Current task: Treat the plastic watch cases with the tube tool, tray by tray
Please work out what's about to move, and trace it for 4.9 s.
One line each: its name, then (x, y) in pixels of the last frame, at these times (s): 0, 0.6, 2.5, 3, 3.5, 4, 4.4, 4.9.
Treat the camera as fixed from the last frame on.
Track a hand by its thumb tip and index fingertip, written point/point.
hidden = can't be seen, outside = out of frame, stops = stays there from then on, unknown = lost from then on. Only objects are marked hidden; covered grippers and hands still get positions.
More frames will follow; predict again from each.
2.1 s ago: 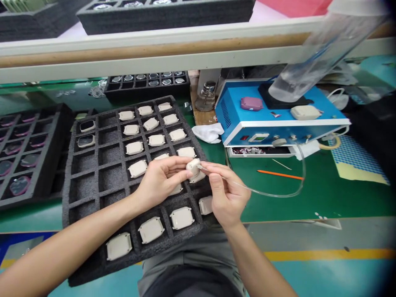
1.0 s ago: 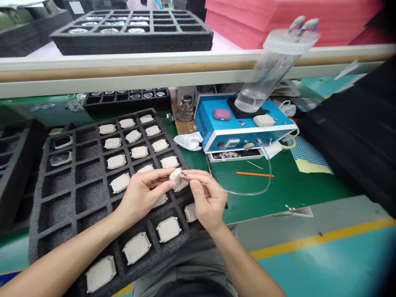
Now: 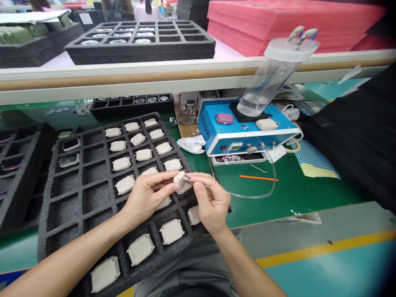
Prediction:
clear tube tool with metal tip: (239, 196) (239, 195) (204, 198) (239, 196) (248, 189) (240, 198) stops
beige watch case: (179, 179) (179, 178) (101, 228) stops
beige watch case: (69, 160) (69, 160) (69, 160) (115, 164) (165, 168) (178, 181) stops
left hand: (184, 186)/(184, 173) (184, 185)/(184, 173) (88, 217)/(101, 206) unknown
right hand: (196, 184)/(189, 181) (197, 183)/(188, 181) (196, 192)/(194, 187) (194, 185)/(185, 185) (204, 174)/(192, 170) (196, 185)/(189, 180) stops

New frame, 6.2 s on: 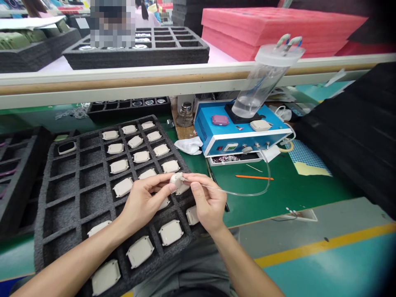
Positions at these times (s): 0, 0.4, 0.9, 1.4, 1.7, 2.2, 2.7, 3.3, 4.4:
clear tube tool with metal tip: (235, 194) (236, 193) (236, 193) (236, 193) (237, 193) (231, 204) (221, 204) (236, 204) (233, 197)
beige watch case: (177, 181) (177, 181) (176, 181) (177, 181) (178, 181) (153, 175) (97, 202) stops
beige watch case: (67, 148) (67, 148) (67, 148) (67, 148) (67, 148) (67, 148) (67, 148) (112, 155) (172, 177)
left hand: (177, 185)/(180, 175) (177, 185)/(180, 175) (177, 184)/(180, 175) (177, 184)/(181, 175) (177, 184)/(180, 175) (142, 176)/(153, 168) (82, 196)/(91, 183) (106, 158)/(114, 152) (180, 185)/(174, 168)
right hand: (193, 183)/(186, 181) (193, 183)/(186, 181) (193, 183)/(186, 181) (193, 183)/(186, 180) (193, 183)/(186, 180) (194, 191)/(190, 187) (193, 192)/(190, 188) (194, 190)/(189, 187) (194, 186)/(188, 182)

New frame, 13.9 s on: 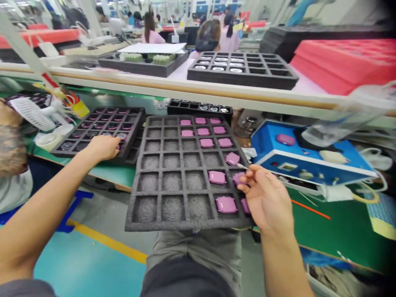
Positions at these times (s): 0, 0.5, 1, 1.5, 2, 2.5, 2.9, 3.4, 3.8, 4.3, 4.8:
clear tube tool with metal tip: (272, 178) (312, 191) (319, 188) (309, 188) stops
purple watch case: (118, 146) (238, 164) (229, 156) (238, 160) (240, 162) stops
left hand: (119, 150)/(120, 143) (247, 167)/(241, 161) (246, 162)/(235, 151) (249, 164)/(239, 158) (252, 170)/(241, 161) stops
right hand: (258, 171)/(252, 169) (283, 172)/(271, 172) (288, 169)/(273, 168) (278, 171)/(269, 168) (271, 171)/(264, 168) stops

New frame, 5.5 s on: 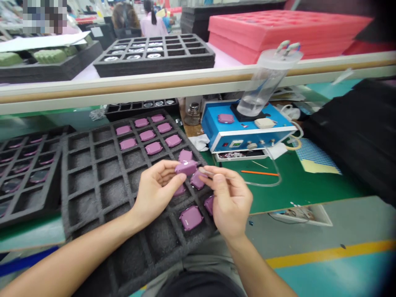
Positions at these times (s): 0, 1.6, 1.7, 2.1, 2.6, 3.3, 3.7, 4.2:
clear tube tool with metal tip: (251, 184) (225, 187) (246, 189) (251, 186) (252, 185) (249, 184) (250, 182) (251, 180)
purple watch case: (186, 167) (166, 165) stops
purple watch case: hidden (46, 178) (63, 176) (165, 165) (193, 176) stops
left hand: (192, 173)/(184, 167) (50, 186)/(53, 176) unknown
right hand: (219, 174)/(213, 171) (214, 183)/(214, 178) (220, 178)/(219, 174) (220, 178)/(215, 176) (215, 177)/(209, 173) stops

